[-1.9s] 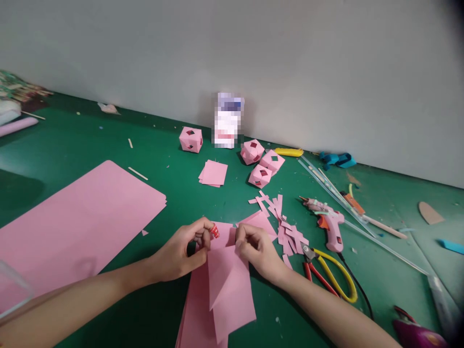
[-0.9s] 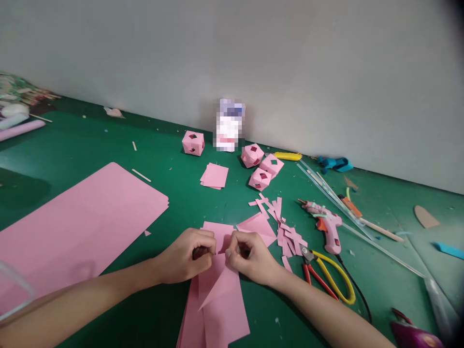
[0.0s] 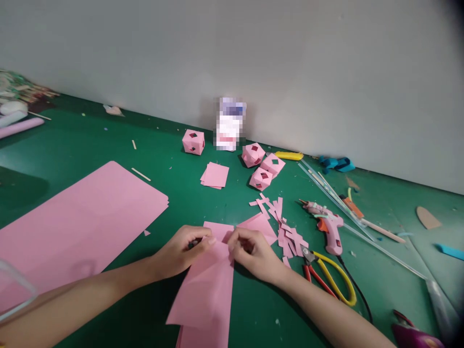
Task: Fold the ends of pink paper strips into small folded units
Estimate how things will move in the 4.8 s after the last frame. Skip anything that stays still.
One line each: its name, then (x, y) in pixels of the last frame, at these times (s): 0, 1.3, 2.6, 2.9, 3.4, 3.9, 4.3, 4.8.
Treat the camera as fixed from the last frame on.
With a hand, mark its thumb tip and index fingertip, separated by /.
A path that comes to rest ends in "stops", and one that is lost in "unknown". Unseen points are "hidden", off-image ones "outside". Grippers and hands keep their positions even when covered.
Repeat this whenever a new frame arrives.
pink paper strip: (203, 285) (202, 268) (216, 297) (209, 298) (202, 289) (211, 288) (214, 293) (217, 265)
left hand: (216, 237)/(195, 250) (207, 226)/(190, 243) (214, 255)/(201, 263) (211, 260)/(200, 267) (204, 247)/(188, 250) (207, 245)/(190, 250) (218, 250)/(207, 260) (213, 240)/(221, 225)
right hand: (229, 250)/(230, 253) (235, 254)/(246, 259) (233, 260)/(232, 265) (235, 268)/(235, 271) (238, 262)/(244, 264) (226, 243)/(233, 247) (223, 251)/(232, 261) (239, 227)/(246, 238)

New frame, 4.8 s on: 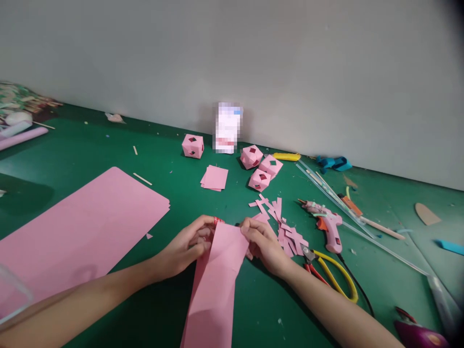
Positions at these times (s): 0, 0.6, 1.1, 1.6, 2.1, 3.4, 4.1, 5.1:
pink paper strip: (219, 266) (214, 251) (207, 260) (204, 281) (194, 293) (170, 230) (165, 228) (164, 229)
creased pink paper square: hidden hidden hidden hidden hidden (217, 249) (216, 251) (216, 258)
left hand: (214, 241)/(222, 226) (212, 260)/(220, 218) (220, 247)/(218, 216) (222, 246)/(218, 243) (215, 251)/(216, 240) (213, 227)/(217, 208) (211, 222)/(212, 203) (211, 223)/(212, 203)
right hand: (239, 227)/(246, 239) (241, 217)/(243, 231) (233, 228)/(228, 227) (222, 268)/(222, 233) (233, 254)/(230, 223) (234, 234)/(228, 233) (232, 242)/(221, 240) (231, 254)/(222, 242)

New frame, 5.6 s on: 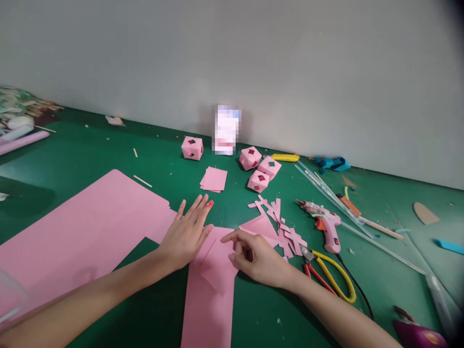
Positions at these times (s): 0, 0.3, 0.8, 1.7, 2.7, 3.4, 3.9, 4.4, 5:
pink paper strip: (163, 229) (163, 229) (163, 230) (165, 229) (208, 266) (220, 257) (217, 256) (217, 253) (212, 257)
creased pink paper square: (218, 260) (223, 243) (233, 232) (245, 237) (264, 231) stops
left hand: (211, 224)/(212, 204) (208, 224)/(212, 204) (209, 223)/(212, 204) (204, 224)/(214, 218) (223, 334)/(241, 346) (221, 227)/(218, 229) (222, 236)/(221, 239) (225, 249)/(222, 246) (224, 243)/(223, 235)
right hand: (233, 258)/(222, 245) (239, 233)/(236, 223) (252, 224)/(248, 212) (243, 236)/(234, 230) (217, 261)/(211, 240) (248, 228)/(227, 228) (220, 258)/(222, 232) (219, 250)/(230, 240) (223, 247)/(233, 241)

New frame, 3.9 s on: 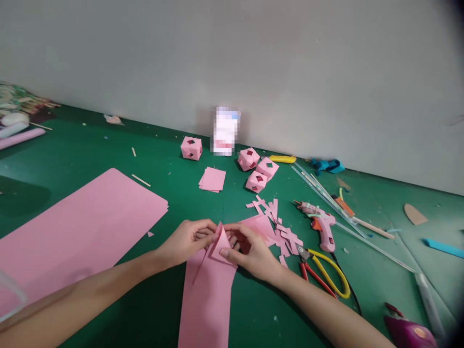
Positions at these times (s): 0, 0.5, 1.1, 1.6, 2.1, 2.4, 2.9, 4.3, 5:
pink paper strip: (215, 255) (215, 252) (210, 256) (209, 255) (207, 257) (205, 260) stops
left hand: (220, 235)/(219, 238) (223, 248)/(220, 246) (222, 242)/(221, 235) (220, 236)/(224, 233) (220, 238)/(222, 230) (223, 250)/(222, 234) (222, 252)/(222, 227) (221, 255)/(223, 227) (220, 250)/(222, 229)
right hand: (219, 256)/(220, 231) (217, 249)/(228, 239) (221, 246)/(231, 240) (230, 231)/(228, 228) (230, 232)/(231, 228) (226, 237)/(230, 232) (225, 241)/(224, 233) (219, 249)/(220, 238) (227, 234)/(227, 234)

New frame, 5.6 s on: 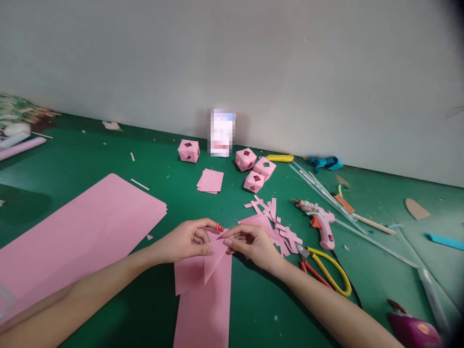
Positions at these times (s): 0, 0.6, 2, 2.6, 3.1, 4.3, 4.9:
right hand: (223, 245)/(224, 239) (222, 244)/(221, 240) (226, 232)/(228, 235) (228, 231)/(229, 236) (229, 238)/(229, 235) (228, 230)/(231, 240) (225, 236)/(224, 235)

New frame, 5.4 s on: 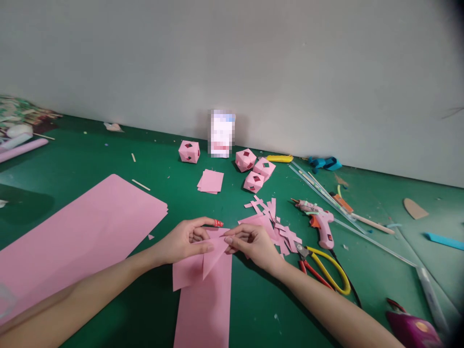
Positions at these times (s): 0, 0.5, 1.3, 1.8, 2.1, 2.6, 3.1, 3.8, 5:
right hand: (225, 242)/(225, 238) (224, 244)/(224, 240) (229, 235)/(221, 228) (226, 238)/(226, 234) (227, 238)/(233, 234) (228, 231)/(234, 242) (226, 232)/(230, 241) (229, 234)/(227, 231) (223, 242)/(221, 240)

